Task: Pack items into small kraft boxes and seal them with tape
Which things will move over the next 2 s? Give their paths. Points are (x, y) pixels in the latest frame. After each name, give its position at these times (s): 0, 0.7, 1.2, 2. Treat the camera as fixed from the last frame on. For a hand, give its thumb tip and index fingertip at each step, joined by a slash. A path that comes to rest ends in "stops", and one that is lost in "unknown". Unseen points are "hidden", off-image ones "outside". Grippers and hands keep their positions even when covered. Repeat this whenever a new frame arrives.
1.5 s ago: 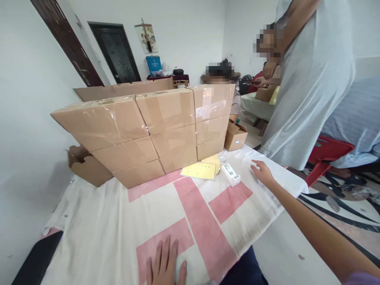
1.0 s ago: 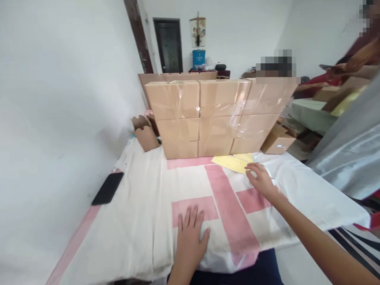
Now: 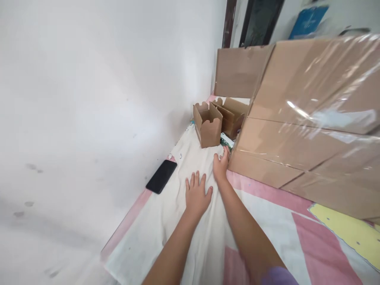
small kraft cardboard box: (208, 125) (207, 121) (205, 122) (199, 123)
small green and white packet: (227, 142) (227, 142) (222, 141) (214, 139)
left hand: (209, 187)/(204, 175) (205, 134)/(198, 128) (198, 134)/(196, 130) (191, 133)/(190, 131)

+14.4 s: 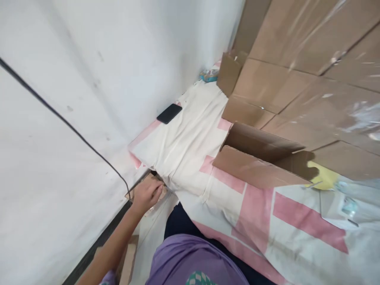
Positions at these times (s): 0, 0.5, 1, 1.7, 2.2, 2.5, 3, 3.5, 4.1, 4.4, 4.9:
small kraft cardboard box: (261, 158) (253, 159) (249, 170) (248, 169) (249, 169) (249, 170) (253, 173) stops
left hand: (164, 187)/(166, 187) (235, 159)/(239, 146) (232, 156)/(233, 138) (232, 156)/(244, 155) (252, 171)/(256, 162) (252, 177)/(256, 165) (271, 166)/(269, 170) (264, 170)/(265, 175) (261, 169)/(265, 173) (262, 171)/(266, 175) (266, 171)/(271, 167)

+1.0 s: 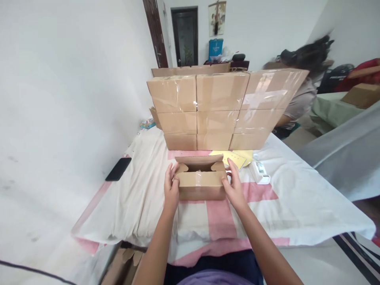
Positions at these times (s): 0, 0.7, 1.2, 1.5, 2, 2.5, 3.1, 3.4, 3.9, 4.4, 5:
left hand: (176, 177)/(171, 164) (176, 178)/(185, 171) (191, 180)/(191, 172) (193, 185)/(192, 174) (199, 170)/(200, 173) (196, 175)/(197, 179) (195, 176)/(196, 177) (195, 177)/(197, 178) (197, 176)/(197, 171) (199, 180)/(202, 174) (203, 188)/(203, 174)
right hand: (223, 176)/(226, 160) (224, 175)/(221, 169) (226, 176)/(221, 168) stops

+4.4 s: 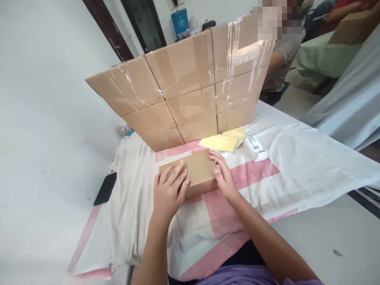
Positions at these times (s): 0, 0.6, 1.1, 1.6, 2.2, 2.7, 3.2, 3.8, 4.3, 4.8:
left hand: (186, 180)/(188, 172) (193, 187)/(190, 171) (186, 189)/(188, 169) (189, 189)/(190, 170) stops
right hand: (214, 168)/(208, 158) (215, 168)/(209, 156) (275, 150)/(272, 146) (255, 147)/(260, 143) (256, 142)/(262, 139) (262, 142)/(266, 141) (266, 144)/(273, 147) (264, 152)/(272, 151) (259, 158)/(268, 162) (262, 155)/(264, 158)

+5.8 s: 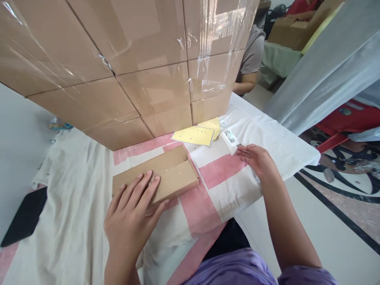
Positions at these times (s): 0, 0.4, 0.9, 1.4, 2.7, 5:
right hand: (244, 147)/(245, 150) (241, 149)/(242, 153) (241, 152)/(243, 156) (243, 152)/(242, 156) (240, 152)/(242, 157) (229, 163)/(226, 171)

